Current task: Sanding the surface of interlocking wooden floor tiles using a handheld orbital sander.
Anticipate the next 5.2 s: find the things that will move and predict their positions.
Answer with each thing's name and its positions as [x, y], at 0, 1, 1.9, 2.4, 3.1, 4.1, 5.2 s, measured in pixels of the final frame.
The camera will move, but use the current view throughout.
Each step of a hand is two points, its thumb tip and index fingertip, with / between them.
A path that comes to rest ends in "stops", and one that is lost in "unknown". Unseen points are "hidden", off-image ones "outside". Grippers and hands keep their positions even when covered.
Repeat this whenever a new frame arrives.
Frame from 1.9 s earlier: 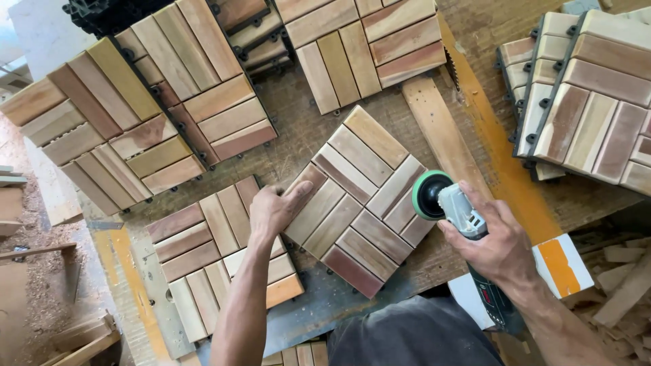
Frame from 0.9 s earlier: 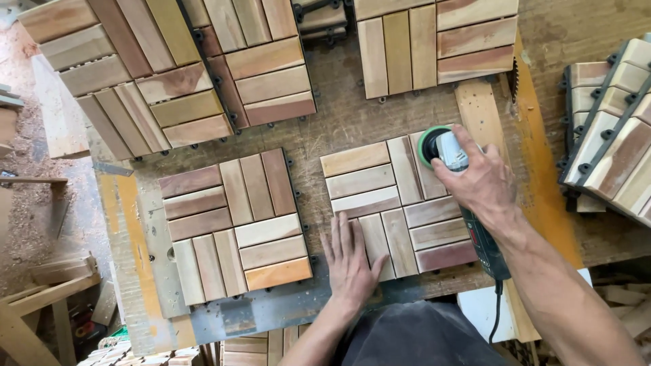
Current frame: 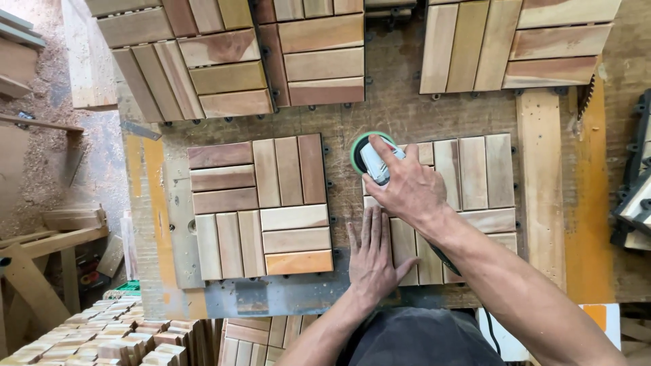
green-pad orbital sander: [391, 181] [516, 165] [531, 205] [482, 174] [453, 177] [541, 239] [485, 178]
left hand: [421, 260]/[385, 215] [445, 201]/[416, 140] [428, 206]/[398, 161] [430, 253]/[421, 218] [423, 232]/[408, 199] [426, 158]/[421, 135] [399, 151]/[401, 136]
right hand: [362, 175]/[372, 138] [490, 153]/[520, 118] [504, 193]/[528, 166] [438, 134]/[452, 111] [402, 137]/[413, 111] [515, 231]/[538, 200] [461, 167]/[479, 138]

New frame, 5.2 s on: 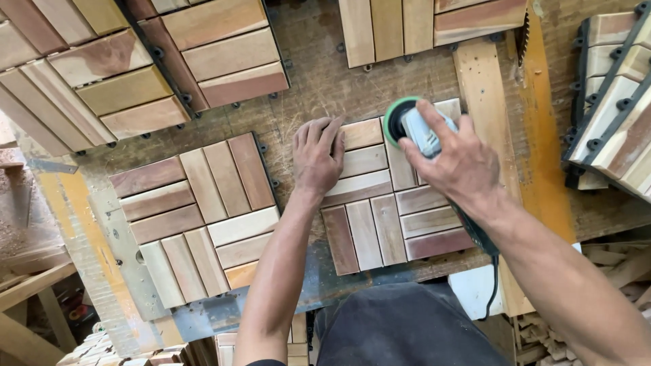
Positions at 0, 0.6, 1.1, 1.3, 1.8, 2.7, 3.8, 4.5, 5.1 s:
green-pad orbital sander: [431, 150] [472, 215] [480, 141] [467, 162] [480, 255] [425, 287] [436, 296] [385, 265] [358, 291]
left hand: [343, 134]/[341, 118] [343, 133]/[341, 118] [348, 134]/[345, 115] [366, 151]/[360, 114] [394, 162]/[384, 120] [393, 162]/[383, 123] [393, 162]/[381, 123] [338, 152]/[328, 122] [313, 141]/[318, 126]
right hand: [406, 143]/[419, 108] [446, 208]/[461, 173] [451, 133]/[477, 90] [440, 156]/[466, 109] [455, 244]/[479, 212] [399, 281]/[422, 247] [414, 288]/[436, 259] [368, 269]/[365, 233] [343, 304]/[329, 267]

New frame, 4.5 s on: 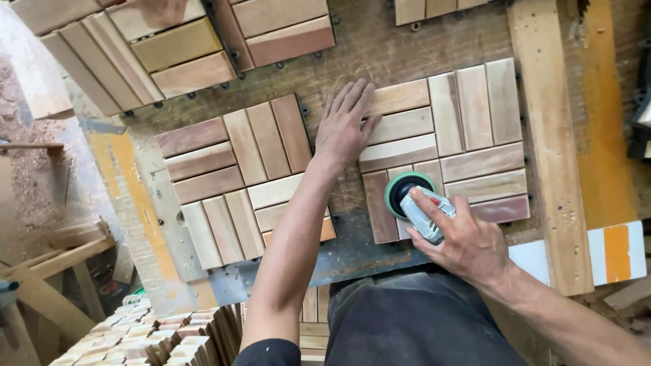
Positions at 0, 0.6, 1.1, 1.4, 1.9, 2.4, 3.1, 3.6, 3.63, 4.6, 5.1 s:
green-pad orbital sander: [433, 226] [404, 252] [398, 187] [418, 206] [454, 254] [560, 217] [488, 225] [492, 153] [493, 147] [462, 90] [477, 94]
left hand: [381, 117]/[371, 87] [359, 102]/[363, 88] [350, 97]/[360, 88] [361, 100]/[366, 92] [398, 116]/[367, 80] [441, 154]/[425, 105] [418, 200]/[409, 162] [414, 182]/[383, 144] [416, 183]/[383, 144] [455, 240]/[453, 199] [439, 204]/[430, 165]
right hand: [413, 231]/[413, 193] [386, 267]/[375, 226] [378, 201]/[373, 151] [394, 222]/[393, 173] [430, 260]/[437, 221] [525, 211]/[558, 174] [462, 226]/[477, 193] [465, 150]/[480, 115] [468, 141]/[484, 107] [431, 80]/[451, 42] [446, 82]/[473, 43]

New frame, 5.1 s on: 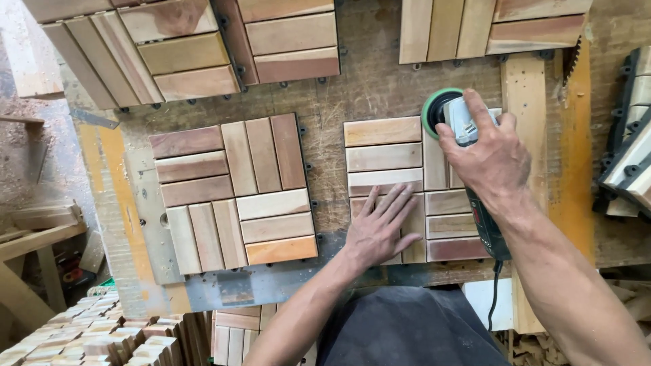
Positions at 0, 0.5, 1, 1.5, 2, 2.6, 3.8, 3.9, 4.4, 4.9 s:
green-pad orbital sander: [468, 142] [454, 143] [461, 143] [463, 143] [470, 147] [518, 167] [462, 140] [451, 152] [461, 169] [509, 162]
left hand: [423, 238]/[418, 200] [416, 224]/[410, 188] [411, 199]/[400, 164] [406, 179]/[378, 120] [410, 186]/[394, 121] [420, 189]/[422, 133] [410, 188]/[379, 135] [413, 187]/[380, 133] [420, 190]/[389, 129] [433, 194]/[430, 133]
right hand: [441, 128]/[468, 95] [424, 135]/[450, 97] [431, 133]/[458, 94] [435, 134]/[461, 94] [444, 141]/[468, 99] [487, 160]/[521, 117] [432, 132]/[464, 90] [423, 153]/[442, 105] [434, 171]/[452, 125] [480, 156]/[506, 111]

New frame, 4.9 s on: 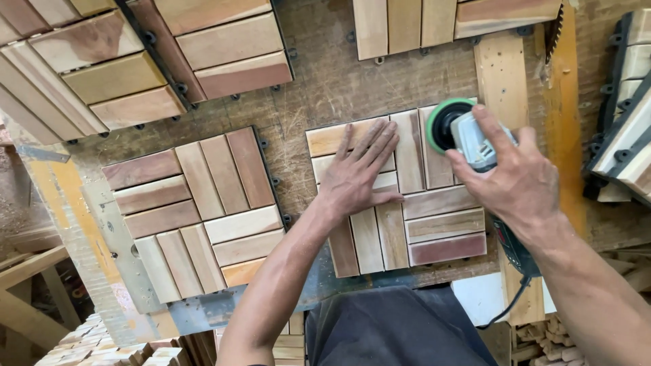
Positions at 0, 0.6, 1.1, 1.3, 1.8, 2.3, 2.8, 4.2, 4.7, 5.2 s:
green-pad orbital sander: [482, 163] [426, 152] [384, 167] [384, 157] [350, 160] [343, 158] [346, 158] [502, 155] [458, 202] [411, 182]
wooden slat floor tile: [401, 195] [398, 196] [391, 201] [392, 200] [391, 202] [389, 201] [391, 202] [399, 196] [399, 196] [394, 199]
left hand: [406, 199]/[397, 135] [375, 179]/[339, 133] [355, 185]/[307, 147] [354, 199]/[307, 159] [350, 215]/[307, 182] [351, 213]/[305, 179] [351, 211]/[305, 176] [411, 192]/[380, 128] [376, 187]/[369, 139] [350, 205]/[319, 162]
right hand: [451, 158]/[476, 106] [397, 154]/[408, 101] [358, 172]/[362, 123] [358, 161]/[364, 108] [325, 166]/[326, 118] [315, 166]/[318, 115] [317, 166]/[320, 115] [470, 148]/[498, 100] [432, 214]/[440, 164] [386, 188]/[393, 139]

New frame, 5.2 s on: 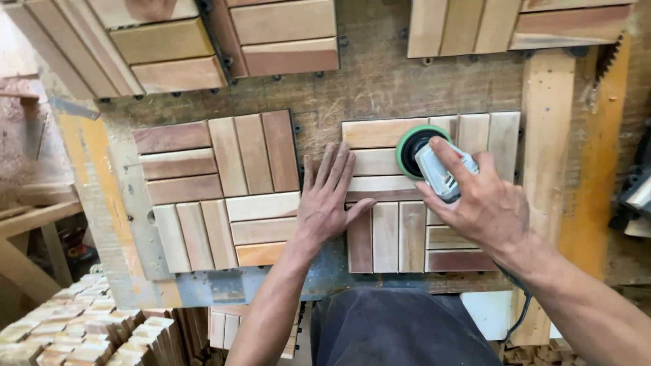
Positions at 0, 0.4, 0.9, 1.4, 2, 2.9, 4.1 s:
green-pad orbital sander: [448, 185] [416, 187] [389, 185] [397, 172] [389, 175] [513, 213] [522, 239]
left hand: [376, 201]/[353, 153] [340, 188]/[336, 152] [325, 189]/[320, 154] [323, 188]/[318, 154] [324, 184]/[319, 149] [427, 163]/[434, 113] [448, 170]/[463, 131]
right hand: [419, 188]/[436, 140] [388, 197]/[398, 144] [365, 192]/[368, 144] [367, 182]/[374, 132] [365, 176]/[368, 130] [484, 214]/[513, 167] [492, 233]/[529, 191]

